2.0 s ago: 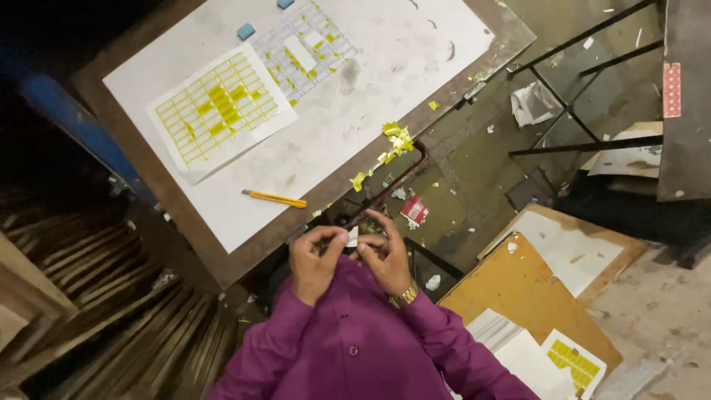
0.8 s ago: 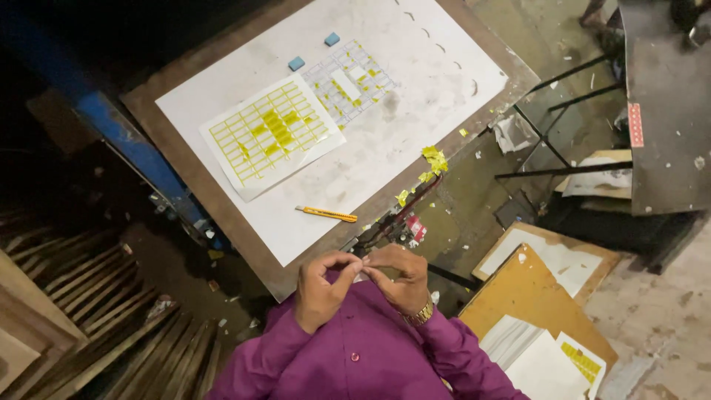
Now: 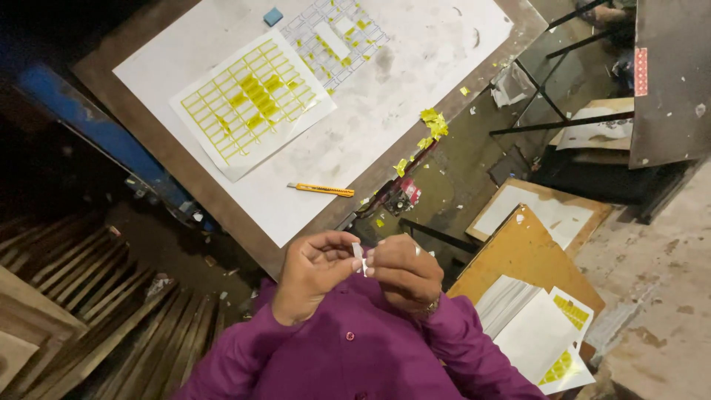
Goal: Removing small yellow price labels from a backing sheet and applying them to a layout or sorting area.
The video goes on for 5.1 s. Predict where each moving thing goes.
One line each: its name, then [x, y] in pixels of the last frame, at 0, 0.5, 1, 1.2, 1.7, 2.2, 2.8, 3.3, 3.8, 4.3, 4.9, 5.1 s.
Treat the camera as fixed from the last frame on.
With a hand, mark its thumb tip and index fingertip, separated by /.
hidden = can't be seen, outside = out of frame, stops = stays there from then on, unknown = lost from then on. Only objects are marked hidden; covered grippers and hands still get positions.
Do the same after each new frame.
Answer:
white sticker strip: [359, 256] [348, 228] [382, 141] [387, 96] [384, 44] [382, 44] [379, 43] [379, 43] [379, 44] [379, 40] [381, 15] [375, 20]
small white sticker piece: hidden hidden [357, 170] [362, 129] [354, 64] [355, 66] [345, 50] [345, 52] [347, 53] [349, 53] [341, 44] [344, 50]
left hand: [354, 261]/[356, 244] [337, 232]/[345, 215] [345, 170]/[345, 155] [328, 107]/[319, 90] [317, 35]/[316, 19] [321, 44]/[322, 24] [334, 45]/[326, 27] [337, 46]/[326, 30] [340, 48]/[327, 29] [347, 52]/[329, 30] [343, 54]/[326, 29] [341, 50]/[324, 28]
right hand: [376, 269]/[370, 270] [382, 253]/[400, 235] [369, 177]/[397, 143] [371, 126]/[399, 92] [364, 59]/[387, 44] [366, 60]/[386, 40] [362, 59]/[383, 39] [362, 60]/[384, 39] [363, 63]/[384, 39] [362, 60]/[385, 35] [371, 47]/[386, 7] [359, 60]/[379, 16]

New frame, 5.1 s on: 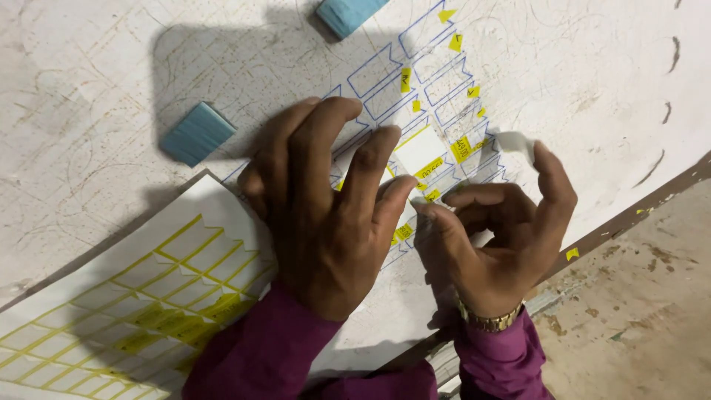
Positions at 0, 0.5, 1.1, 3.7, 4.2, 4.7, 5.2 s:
white sticker strip: [515, 143] [539, 107] [434, 204] hidden [584, 265] [585, 234] [537, 141]
small white sticker piece: [416, 198] [411, 197] hidden hidden [423, 226] [423, 226] hidden
small white sticker piece: hidden hidden hidden hidden [519, 321] [492, 269] [387, 186]
left hand: [407, 189]/[392, 133] [354, 185]/[390, 141] [389, 198]/[394, 163] outside/[548, 386] [516, 361]/[523, 341] [495, 333]/[495, 269] [334, 198]/[353, 177]
right hand: [431, 204]/[537, 155] [415, 201]/[568, 119] [489, 203]/[464, 177] unknown

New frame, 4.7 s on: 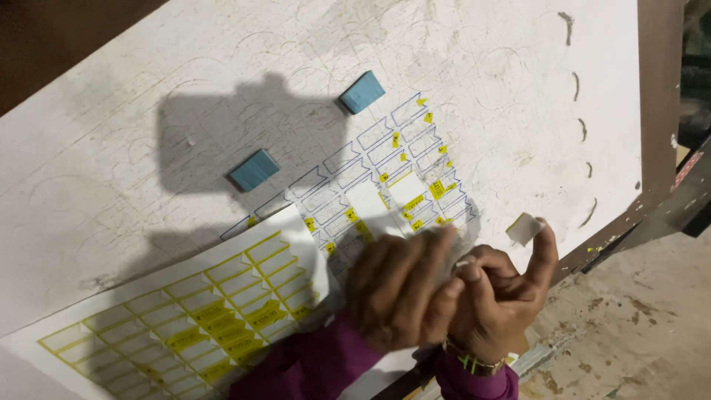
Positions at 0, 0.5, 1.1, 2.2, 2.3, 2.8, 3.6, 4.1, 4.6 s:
white sticker strip: [523, 229] [472, 159] [469, 169] [457, 171] [456, 171] [456, 173] [449, 173] [465, 167] [447, 155]
small white sticker piece: [462, 263] [376, 196] [380, 198] [377, 193] [376, 193] [377, 193] [379, 193] [374, 183] [380, 186]
left hand: [449, 275]/[446, 233] [340, 192]/[352, 176] [354, 182]/[354, 170] [362, 180]/[355, 163] stops
right hand: [469, 263]/[535, 227] [400, 204]/[486, 154] [396, 201]/[482, 161] [392, 192]/[463, 169] [390, 194]/[460, 171] [390, 195]/[459, 172] [390, 194]/[451, 172] [422, 183]/[477, 160] [391, 182]/[452, 150]

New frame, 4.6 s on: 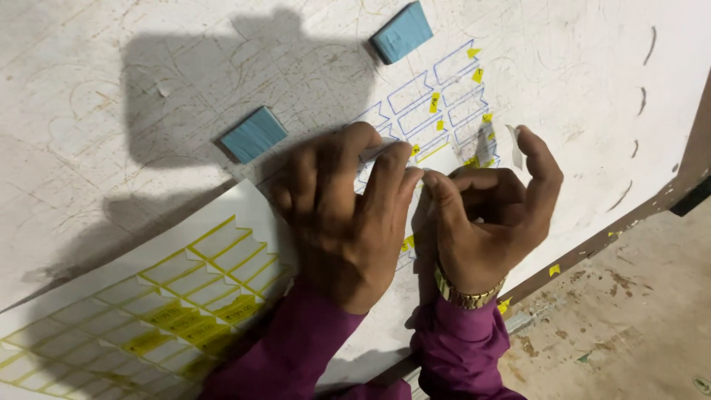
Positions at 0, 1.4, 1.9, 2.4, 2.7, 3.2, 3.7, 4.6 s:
yellow grid label sheet: [176, 322] [176, 322] [176, 322] [176, 322] [176, 322] [176, 322] [171, 312] [158, 304]
white sticker strip: [514, 146] [516, 141] [534, 182] [591, 137] hidden hidden hidden hidden
small white sticker piece: [422, 174] [408, 189] stops
left hand: [413, 173]/[403, 149] [390, 167]/[413, 155] [506, 366]/[498, 364] outside [483, 343]/[496, 324] outside outside [156, 386]/[115, 359]
right hand: [435, 170]/[522, 140] [447, 200]/[537, 134] [450, 185]/[537, 154] [499, 193]/[612, 145] [539, 160]/[679, 126] [535, 156]/[661, 80] [533, 140]/[677, 50] [535, 146]/[687, 56]

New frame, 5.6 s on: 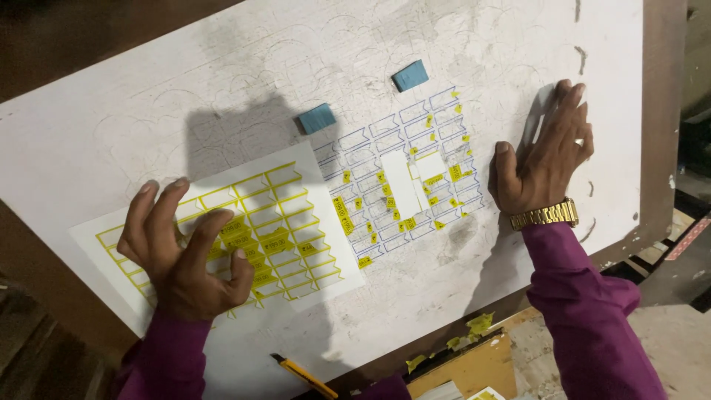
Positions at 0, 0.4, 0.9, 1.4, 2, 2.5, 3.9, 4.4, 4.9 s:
yellow grid label sheet: [222, 244] [236, 241] [231, 244] [218, 238] [237, 236] [225, 226] [222, 232] [234, 228] [239, 231]
left hand: [236, 249]/[229, 218] [240, 249]/[232, 210] [233, 251]/[230, 215] [229, 241]/[227, 215] [235, 243]/[235, 214] [234, 243]/[235, 212] [235, 234]/[242, 213] [233, 234]/[238, 209] [235, 228]/[240, 209]
right hand: [501, 144]/[580, 97] [510, 159]/[582, 105] [510, 143]/[586, 100] [505, 146]/[581, 97] [514, 152]/[579, 103] [509, 147]/[578, 96] [503, 137]/[577, 88] [507, 147]/[567, 101] [519, 144]/[562, 121]

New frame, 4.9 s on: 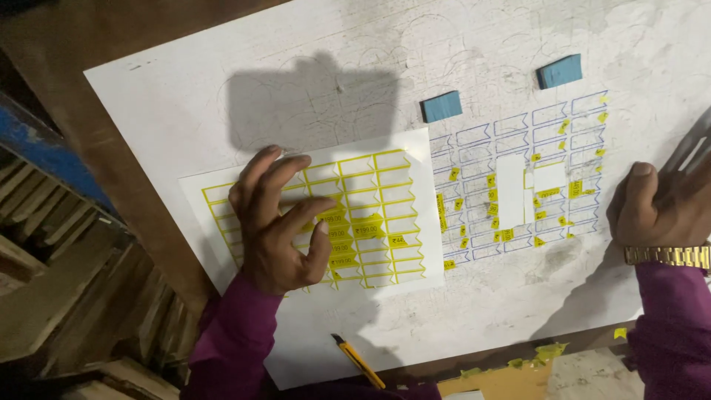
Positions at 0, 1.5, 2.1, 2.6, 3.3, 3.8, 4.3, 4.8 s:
yellow grid label sheet: [317, 222] [306, 225] [316, 218] [315, 218] [331, 214] stops
left hand: [323, 225]/[330, 206] [321, 225]/[324, 210] [321, 218]/[322, 204] [323, 213]/[324, 200] [335, 206]/[338, 197] [335, 210]/[341, 196] [335, 216]/[342, 201] [331, 229]/[350, 218]
right hand: [643, 167]/[709, 146] [637, 162]/outside [633, 159]/outside [637, 158]/outside [631, 165]/outside [635, 168]/outside [634, 169]/outside [641, 157]/outside

